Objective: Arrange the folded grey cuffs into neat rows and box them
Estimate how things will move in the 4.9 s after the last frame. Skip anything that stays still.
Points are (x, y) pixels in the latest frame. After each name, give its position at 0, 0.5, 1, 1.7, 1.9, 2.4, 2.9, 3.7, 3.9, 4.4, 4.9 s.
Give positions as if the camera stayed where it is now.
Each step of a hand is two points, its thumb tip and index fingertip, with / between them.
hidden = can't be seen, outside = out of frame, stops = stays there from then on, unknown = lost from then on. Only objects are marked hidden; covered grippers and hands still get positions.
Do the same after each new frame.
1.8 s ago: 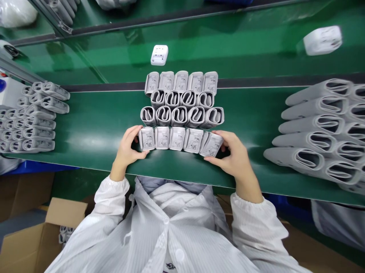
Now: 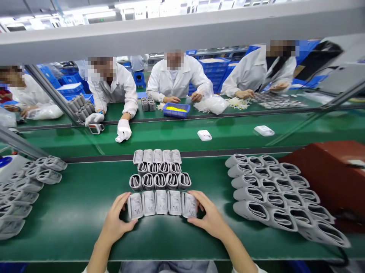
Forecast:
left hand: (132, 214)/(130, 194) (131, 214)/(130, 194) (133, 215)/(131, 194) (139, 218)/(133, 194) (140, 219)/(133, 194) (141, 219)/(134, 193) (140, 217)/(134, 192) (140, 217)/(133, 192) (140, 218)/(132, 193) stops

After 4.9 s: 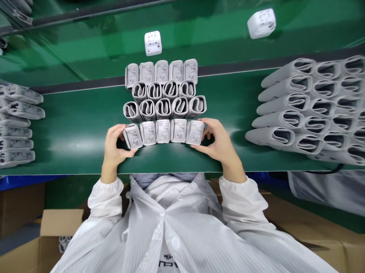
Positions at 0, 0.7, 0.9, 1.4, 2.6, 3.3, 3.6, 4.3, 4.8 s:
row of five folded grey cuffs: (163, 131) (163, 130) (162, 131) (162, 131) (161, 131) (161, 130) (158, 122) (157, 91) (157, 90)
left hand: (139, 149)/(124, 127) (140, 152)/(122, 127) (135, 153)/(119, 129) (134, 153)/(118, 128) (137, 148)/(120, 126) (137, 148)/(120, 126) (126, 147)/(100, 117) (126, 119)/(102, 86) (126, 120)/(102, 87)
right hand: (189, 144)/(196, 120) (188, 145)/(199, 120) (188, 145)/(200, 120) (189, 145)/(202, 122) (187, 147)/(197, 121) (188, 151)/(202, 122) (192, 146)/(211, 102) (176, 115)/(208, 70) (184, 117)/(210, 72)

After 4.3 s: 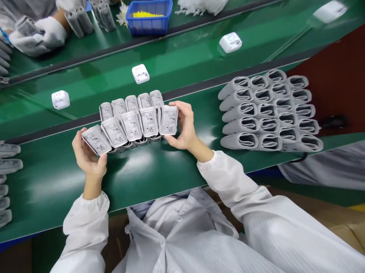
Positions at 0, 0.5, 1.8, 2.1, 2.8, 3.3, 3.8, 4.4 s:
right hand: (155, 141)/(170, 102) (162, 143)/(172, 104) (161, 142)/(173, 103) (159, 142)/(169, 102) (159, 141)/(168, 103) (160, 141)/(169, 103) (159, 142)/(168, 103) (163, 143)/(171, 105)

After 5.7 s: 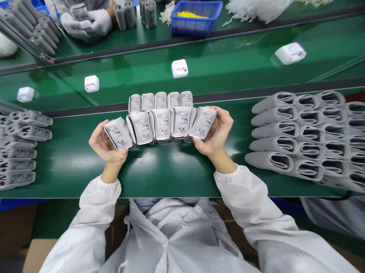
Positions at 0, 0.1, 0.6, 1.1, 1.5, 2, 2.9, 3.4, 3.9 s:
row of five folded grey cuffs: (163, 124) (163, 125) (162, 125) (161, 125) (161, 123) (161, 123) (159, 157) (143, 154) (142, 148)
batch of folded grey cuffs: (161, 105) (161, 105) (161, 105) (161, 105) (161, 105) (161, 105) (159, 119) (158, 127) (167, 133)
left hand: (131, 152)/(101, 129) (129, 154)/(101, 130) (129, 151)/(103, 128) (130, 149)/(103, 128) (138, 146)/(107, 124) (140, 140)/(110, 120) (156, 176)/(152, 166) (149, 168)/(129, 153) (151, 154)/(126, 136)
right hand: (188, 146)/(215, 110) (189, 146)/(214, 110) (186, 142)/(211, 108) (188, 144)/(212, 109) (189, 145)/(213, 110) (187, 144)/(211, 109) (178, 102)/(181, 94) (191, 105)/(184, 102) (183, 114)/(170, 101)

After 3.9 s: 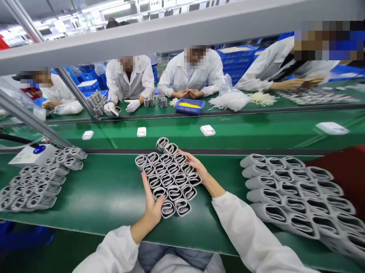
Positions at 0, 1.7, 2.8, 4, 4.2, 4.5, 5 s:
row of five folded grey cuffs: (155, 184) (151, 129) (120, 136) stops
batch of folded grey cuffs: (176, 173) (163, 128) (136, 135) stops
batch of twenty folded grey cuffs: (297, 197) (297, 197) (286, 193) (166, 175) (169, 176) (169, 178) (167, 183)
left hand: (161, 190)/(143, 172) (158, 142)/(149, 129) (192, 195)/(196, 179) (175, 205)/(177, 185) (177, 230)/(178, 207) (175, 205)/(176, 185) (172, 213)/(175, 192)
right hand: (188, 161)/(178, 150) (173, 141)/(182, 132) (290, 178)/(311, 177) (182, 163)/(180, 152) (193, 172)/(192, 158) (187, 177)/(191, 157) (189, 179)/(188, 170)

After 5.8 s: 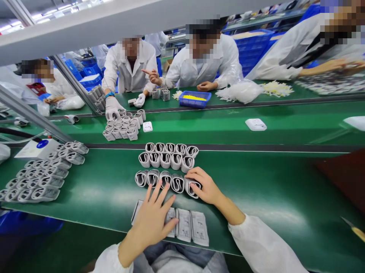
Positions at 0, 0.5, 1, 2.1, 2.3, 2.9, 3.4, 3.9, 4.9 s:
batch of twenty folded grey cuffs: (168, 180) (168, 179) (169, 179) (171, 185) (171, 184) (171, 182) (172, 183) (171, 184) (178, 181)
left hand: (175, 217)/(176, 195) (176, 217)/(175, 196) (176, 217)/(173, 194) (180, 226)/(173, 199) (181, 225)/(175, 198) (181, 225)/(175, 198) (181, 225)/(175, 198) (181, 224)/(175, 197) (163, 172)/(160, 159)
right hand: (189, 182)/(184, 178) (190, 181)/(185, 177) (195, 178)/(195, 172) (190, 171)/(194, 164) (193, 158)/(201, 143) (189, 156)/(190, 151) (187, 159)/(187, 151) (185, 160)/(184, 155) (190, 152)/(188, 146)

